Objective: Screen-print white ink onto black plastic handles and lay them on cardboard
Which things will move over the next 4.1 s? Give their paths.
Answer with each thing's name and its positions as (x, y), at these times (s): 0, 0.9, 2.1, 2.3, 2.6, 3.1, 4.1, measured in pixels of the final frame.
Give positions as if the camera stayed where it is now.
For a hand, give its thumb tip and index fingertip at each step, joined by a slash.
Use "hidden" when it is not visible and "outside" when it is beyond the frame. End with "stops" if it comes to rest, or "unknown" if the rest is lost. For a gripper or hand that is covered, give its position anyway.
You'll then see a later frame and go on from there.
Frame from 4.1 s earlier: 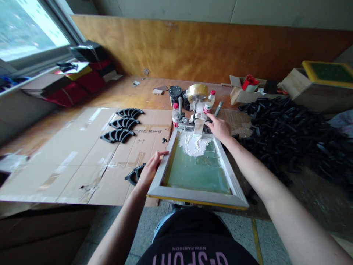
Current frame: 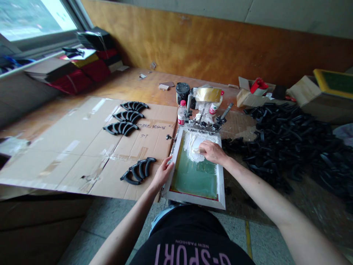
screen printing frame with yellow edge: (197, 168) (219, 131) (225, 124) stops
small ink squeegee: (201, 150) (206, 120) stops
nested bunch of black handles: (139, 170) (139, 170) (139, 170) (139, 170) (134, 172) (124, 170) (126, 166)
black plastic handle: hidden (201, 153) (123, 181) (123, 182) (122, 180) (118, 179) (116, 173)
black plastic handle: hidden hidden (232, 147) (221, 151) (203, 150) (203, 153) (201, 154)
left hand: (173, 163)/(172, 158) (168, 125)/(177, 124) (125, 183)/(131, 193) (127, 186)/(127, 190) (140, 182)/(136, 177) (136, 177)/(135, 172) (137, 175)/(134, 167)
right hand: (201, 153)/(201, 155) (219, 144)/(219, 142) (231, 149)/(232, 146) (220, 153)/(221, 149) (202, 154)/(203, 151) (202, 155)/(204, 151) (140, 175)/(142, 172)

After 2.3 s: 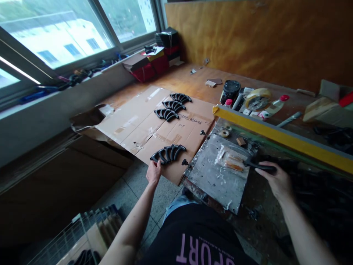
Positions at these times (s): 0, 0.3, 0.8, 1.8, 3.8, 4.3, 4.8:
nested bunch of black handles: (172, 153) (171, 151) (164, 148) (165, 146) (159, 127) stops
black plastic handle: (157, 157) (158, 155) (155, 154) (156, 149) hidden (150, 125) (150, 125)
black plastic handle: (261, 167) (237, 157) (235, 160) stops
left hand: (160, 161)/(159, 164) (169, 162)/(168, 157) (168, 157)/(168, 153) (169, 156)/(168, 149) unknown
right hand: (259, 168)/(261, 164) (235, 161)/(237, 158) (235, 162)/(237, 159) (171, 157)/(173, 156) (319, 228)/(328, 236) (277, 196)/(285, 194) (295, 169)/(291, 164)

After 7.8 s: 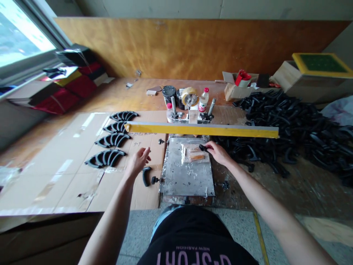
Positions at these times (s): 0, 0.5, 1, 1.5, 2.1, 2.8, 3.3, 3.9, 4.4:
screen printing frame with yellow edge: (199, 131) (202, 130) (204, 130) (204, 129) (205, 129) (202, 132) (195, 154) (192, 167) (192, 167)
small ink squeegee: (193, 116) (193, 116) (193, 116) (193, 116) (193, 116) (193, 116) (193, 116) (190, 143) (191, 154)
black plastic handle: (205, 149) (193, 152) (191, 152) (189, 152) (191, 153) (192, 153) hidden hidden hidden
left hand: (151, 149)/(150, 155) (156, 132)/(157, 138) (149, 129)/(157, 133) (149, 129)/(157, 134) (150, 129)/(158, 132) (153, 128)/(156, 124) (152, 144)/(159, 144) (168, 164)/(167, 160) (168, 165)/(166, 160)
right hand: (208, 150)/(205, 148) (193, 149)/(198, 150) (192, 156)/(191, 150) (188, 156)/(187, 146) (193, 150)/(196, 144) (192, 140)/(193, 138) (227, 143)/(228, 136) (191, 145)/(191, 146) (194, 154)/(192, 156)

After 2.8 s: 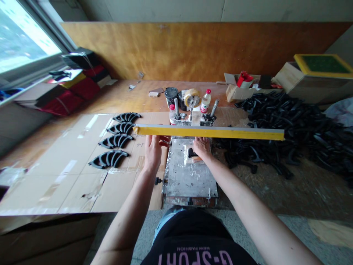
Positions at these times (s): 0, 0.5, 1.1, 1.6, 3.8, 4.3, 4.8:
screen printing frame with yellow edge: (205, 132) (198, 155) (194, 168) (195, 168) (202, 130) (203, 132) (204, 143)
small ink squeegee: (196, 119) (196, 119) (192, 144) (193, 156) (196, 120) stops
black plastic handle: (195, 154) hidden hidden hidden (145, 181) stops
left hand: (157, 129)/(160, 125) (157, 144)/(162, 145) (171, 165)/(170, 161) (171, 165)/(169, 161) (149, 154)/(152, 159) (153, 128)/(164, 134) (156, 133)/(165, 137)
right hand: (194, 141)/(195, 139) (229, 144)/(230, 136) (194, 146)/(193, 147) (197, 155)/(194, 157) (204, 155)/(201, 153) (189, 158)/(188, 149) unknown

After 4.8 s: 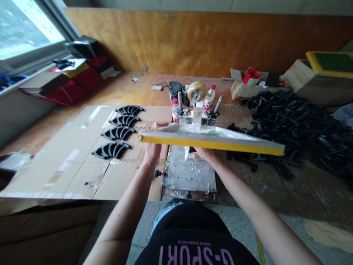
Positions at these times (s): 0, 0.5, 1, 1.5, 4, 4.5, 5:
screen printing frame with yellow edge: (206, 138) (206, 129) (206, 129) (201, 145) (205, 125) stops
black plastic handle: (197, 148) (199, 148) (199, 149) hidden (135, 173) (137, 173) (139, 174)
left hand: (158, 125)/(167, 130) (194, 149)/(190, 141) (200, 170)/(203, 163) (157, 132)/(166, 132) (140, 175)/(145, 182) unknown

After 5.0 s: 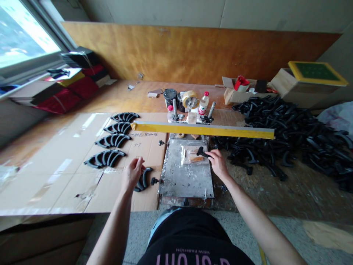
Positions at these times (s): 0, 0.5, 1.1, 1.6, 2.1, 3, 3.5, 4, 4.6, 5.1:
screen printing frame with yellow edge: (200, 131) (199, 132) (191, 167) (190, 167) (191, 168) (198, 131) (198, 131) (198, 131) (199, 139) (192, 167)
small ink squeegee: (192, 118) (192, 118) (191, 132) (192, 152) (190, 137) (191, 120) (191, 120) (191, 120) (191, 120) (190, 132)
black plastic handle: (205, 154) (192, 154) hidden hidden hidden (169, 170) (150, 175) (125, 183) stops
left hand: (145, 155)/(147, 160) (154, 125)/(164, 132) (168, 164)/(166, 158) (168, 164)/(167, 160) (166, 161)/(165, 156) (165, 171)/(171, 175) unknown
right hand: (211, 158)/(205, 154) (194, 158)/(190, 154) (194, 137)/(194, 128) (196, 155)/(194, 158) (191, 141)/(187, 133) (189, 170)/(186, 169) (240, 150)/(235, 145) (191, 155)/(188, 157) (197, 149)/(197, 143) (191, 136)/(189, 130)

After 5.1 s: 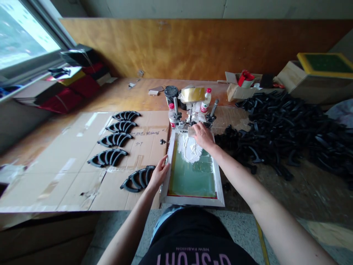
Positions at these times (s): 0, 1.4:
screen printing frame with yellow edge: (194, 167) (203, 132)
small ink squeegee: (192, 131) (193, 117)
left hand: (170, 164)/(167, 157) (154, 127)/(164, 126)
right hand: (193, 135)/(191, 128) (210, 143)/(210, 139)

